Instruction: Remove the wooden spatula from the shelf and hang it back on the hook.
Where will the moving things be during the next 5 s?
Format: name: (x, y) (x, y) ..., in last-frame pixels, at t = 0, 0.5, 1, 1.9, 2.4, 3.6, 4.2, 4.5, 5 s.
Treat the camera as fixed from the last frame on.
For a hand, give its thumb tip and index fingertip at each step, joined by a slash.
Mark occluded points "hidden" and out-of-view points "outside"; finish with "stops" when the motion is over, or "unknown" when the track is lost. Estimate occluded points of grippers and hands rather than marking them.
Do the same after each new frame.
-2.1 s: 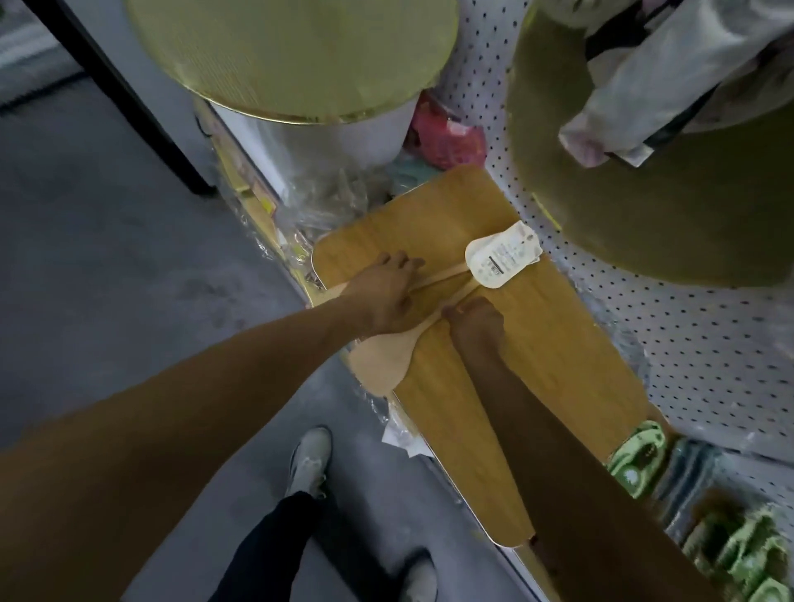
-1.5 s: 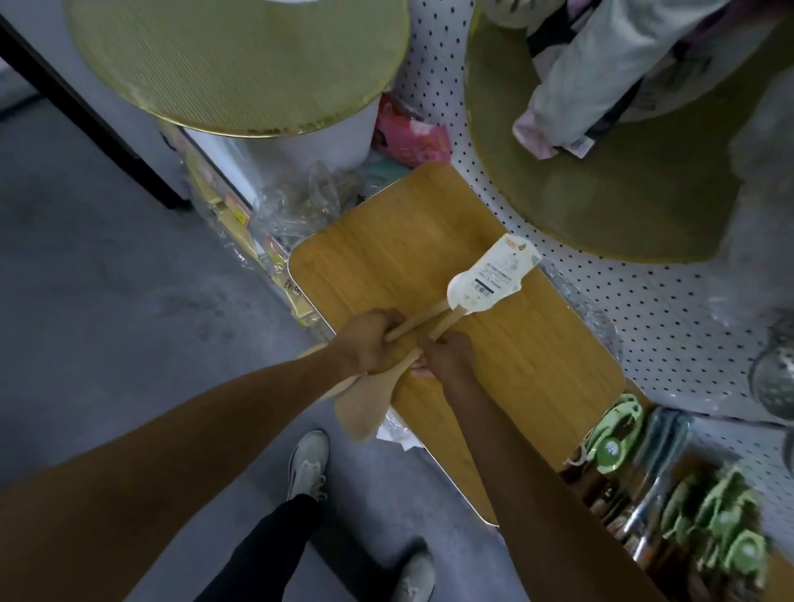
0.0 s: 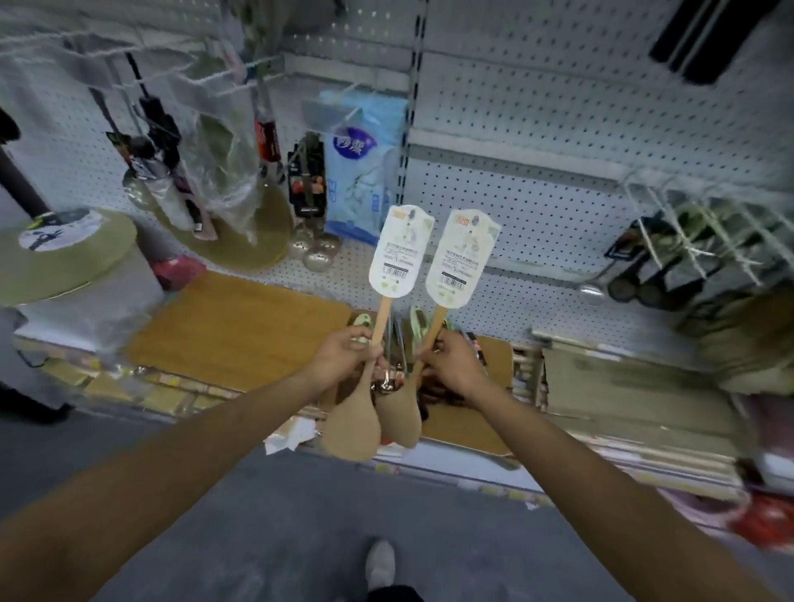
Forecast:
light wooden spatula with white label: (377, 335) (511, 347) (707, 418) outside outside outside outside outside outside
light wooden spatula with white label: (433, 330) (595, 378) outside outside outside outside stops
left hand: (379, 353)/(378, 350) (499, 376)/(506, 370) (678, 444)/(677, 434) outside outside outside outside outside outside
right hand: (420, 353)/(421, 351) (566, 395)/(569, 389) (779, 458)/(783, 475) outside outside outside outside outside outside

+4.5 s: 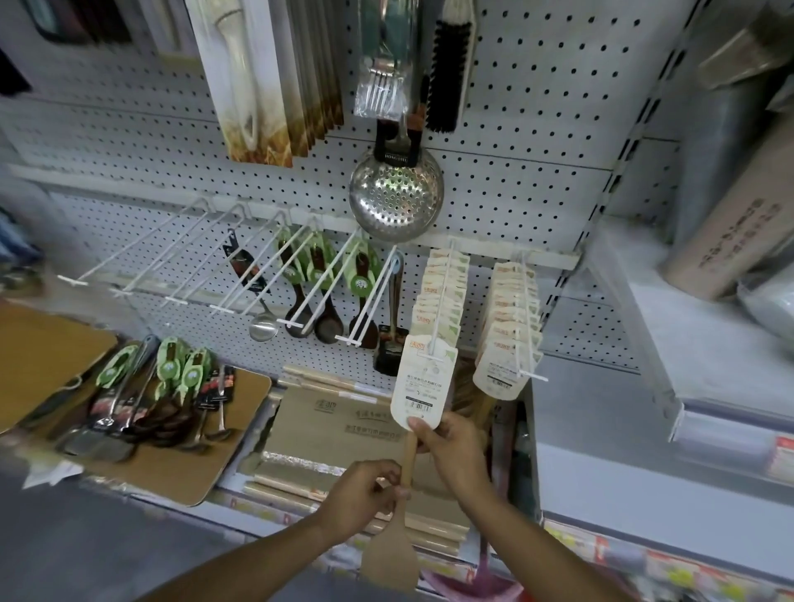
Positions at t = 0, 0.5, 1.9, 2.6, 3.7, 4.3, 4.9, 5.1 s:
light wooden spatula with white label: (408, 462) (417, 425) hidden hidden hidden hidden hidden hidden
dark wooden spatula with green label: hidden hidden hidden outside hidden (4, 362) outside outside
dark wooden spatula with green label: (98, 385) (98, 385) (98, 385) (98, 385) (90, 390) (26, 360) outside outside
left hand: (407, 489)/(401, 493) (410, 458)/(409, 445) outside outside unknown
right hand: (413, 422)/(412, 409) (418, 398)/(420, 388) outside outside (71, 399)/(64, 401) outside/(1, 379) outside outside

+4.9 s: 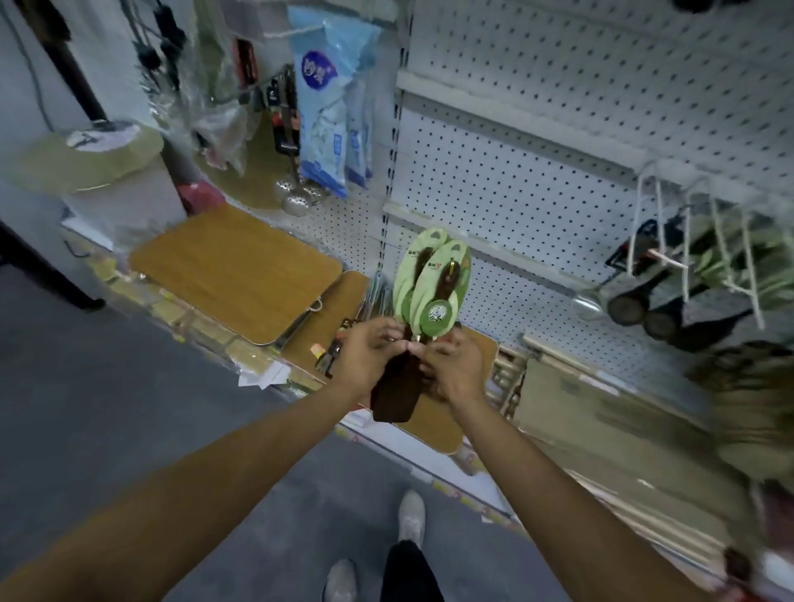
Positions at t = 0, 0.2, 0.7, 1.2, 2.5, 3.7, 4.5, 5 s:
dark wooden spatula with green label: (404, 325) (466, 350) (698, 412) outside outside outside outside outside
dark wooden spatula with green label: (428, 333) (494, 356) (743, 441) outside outside outside stops
left hand: (401, 352)/(402, 338) (458, 381)/(461, 357) (666, 422)/(682, 410) outside outside outside (771, 428)/(791, 432) (770, 386)/(766, 393)
right hand: (409, 348)/(426, 341) (479, 370)/(491, 363) (725, 446)/(722, 428) outside outside outside outside outside

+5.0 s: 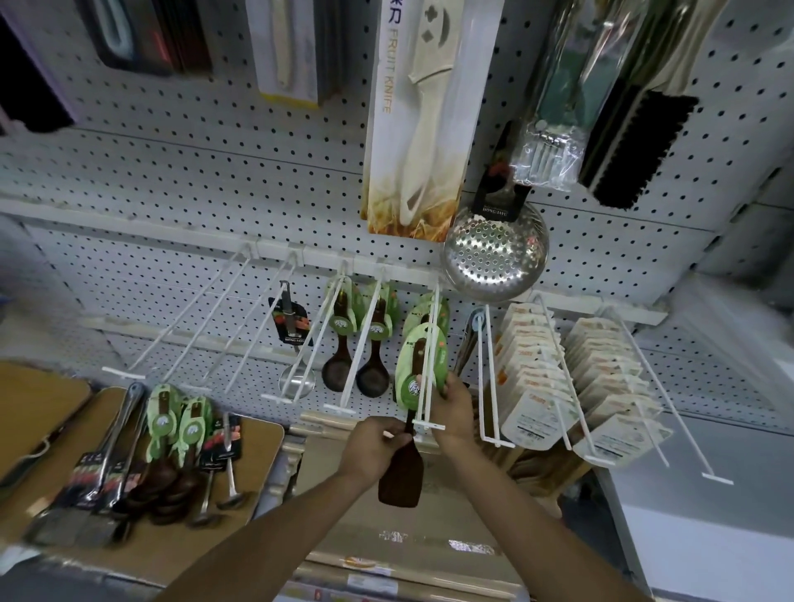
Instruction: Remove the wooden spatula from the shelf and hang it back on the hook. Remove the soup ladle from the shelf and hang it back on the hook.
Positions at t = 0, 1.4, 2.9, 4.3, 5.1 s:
dark wooden spatula with green label: (412, 416) (417, 368) stops
steel ladle with blue-tipped handle: hidden hidden (106, 460) outside (203, 582)
steel ladle with blue-tipped handle: hidden hidden (102, 458) outside outside
left hand: (408, 437)/(404, 445) (3, 566)/(25, 507) (106, 451)/(109, 439) outside outside/(211, 580)
right hand: (417, 374)/(423, 379) (60, 559)/(84, 497) (120, 455)/(119, 457) outside (285, 547)/(272, 574)

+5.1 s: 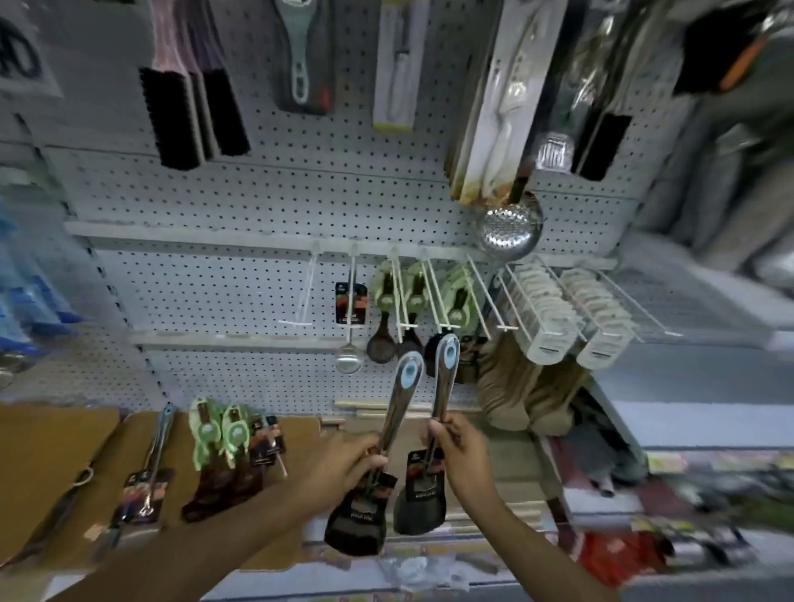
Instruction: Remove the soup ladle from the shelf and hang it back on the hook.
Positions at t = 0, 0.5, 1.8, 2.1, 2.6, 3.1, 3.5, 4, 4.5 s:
steel ladle with blue-tipped handle: (385, 452) (490, 437) (497, 423) (498, 428) (521, 419) (517, 406) (508, 383) (499, 365) (494, 348)
steel ladle with blue-tipped handle: (434, 434) (507, 425) (493, 354) (484, 337) stops
left hand: (389, 456)/(382, 458) (505, 436)/(487, 441) (511, 424)/(500, 428) (508, 424)/(500, 430) (523, 423)/(524, 424) (519, 412)/(520, 417) (506, 390)/(513, 391) (502, 379)/(495, 355) (401, 403)/(400, 382)
right hand: (432, 421)/(429, 438) (513, 408)/(516, 424) (498, 348)/(500, 354) (510, 410)/(506, 392) (531, 383)/(529, 389) (524, 370)/(524, 379) (514, 350)/(511, 350) (509, 349)/(508, 344) (437, 399)/(422, 376)

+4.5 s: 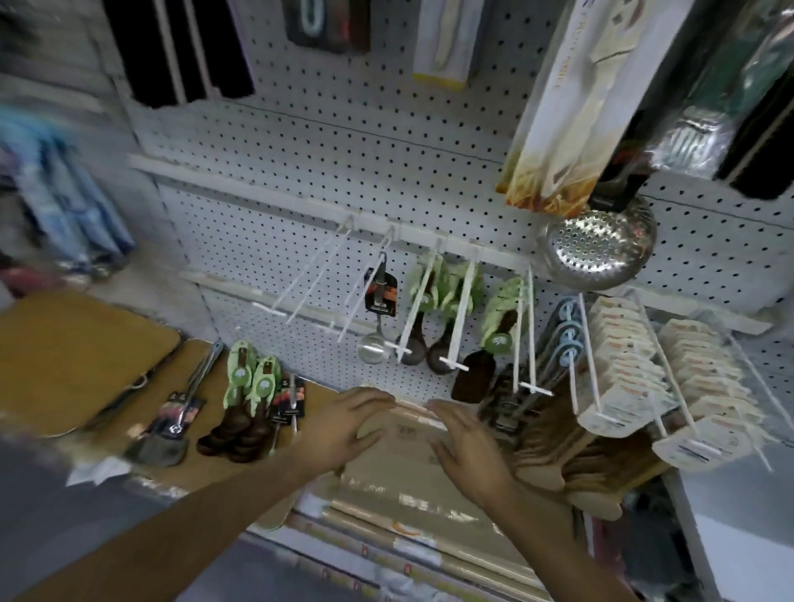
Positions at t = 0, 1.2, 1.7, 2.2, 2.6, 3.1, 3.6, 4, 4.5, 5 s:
steel ladle with blue-tipped handle: (184, 401) (174, 396) (156, 389) (145, 366) (213, 425) (352, 466) (446, 503) (477, 516) (494, 517) (523, 511)
steel ladle with blue-tipped handle: (187, 405) (179, 397) (167, 396) (159, 378) (245, 426) (389, 488) (515, 519) (534, 503) (546, 458) (561, 418)
left hand: (386, 429)/(396, 403) (165, 396)/(167, 389) (161, 393)/(156, 392) (150, 379)/(142, 380) (219, 423)/(209, 434) (359, 467)/(356, 464) (456, 510)/(436, 515) (490, 530)/(463, 528) (508, 534)/(484, 527) (527, 519)/(526, 520)
right hand: (434, 438)/(426, 404) (174, 396)/(183, 392) (168, 396)/(165, 395) (158, 371)/(158, 380) (240, 425)/(234, 424) (384, 474)/(389, 493) (511, 498)/(508, 520) (530, 484)/(534, 509) (547, 445)/(538, 455) (547, 484)/(541, 484)

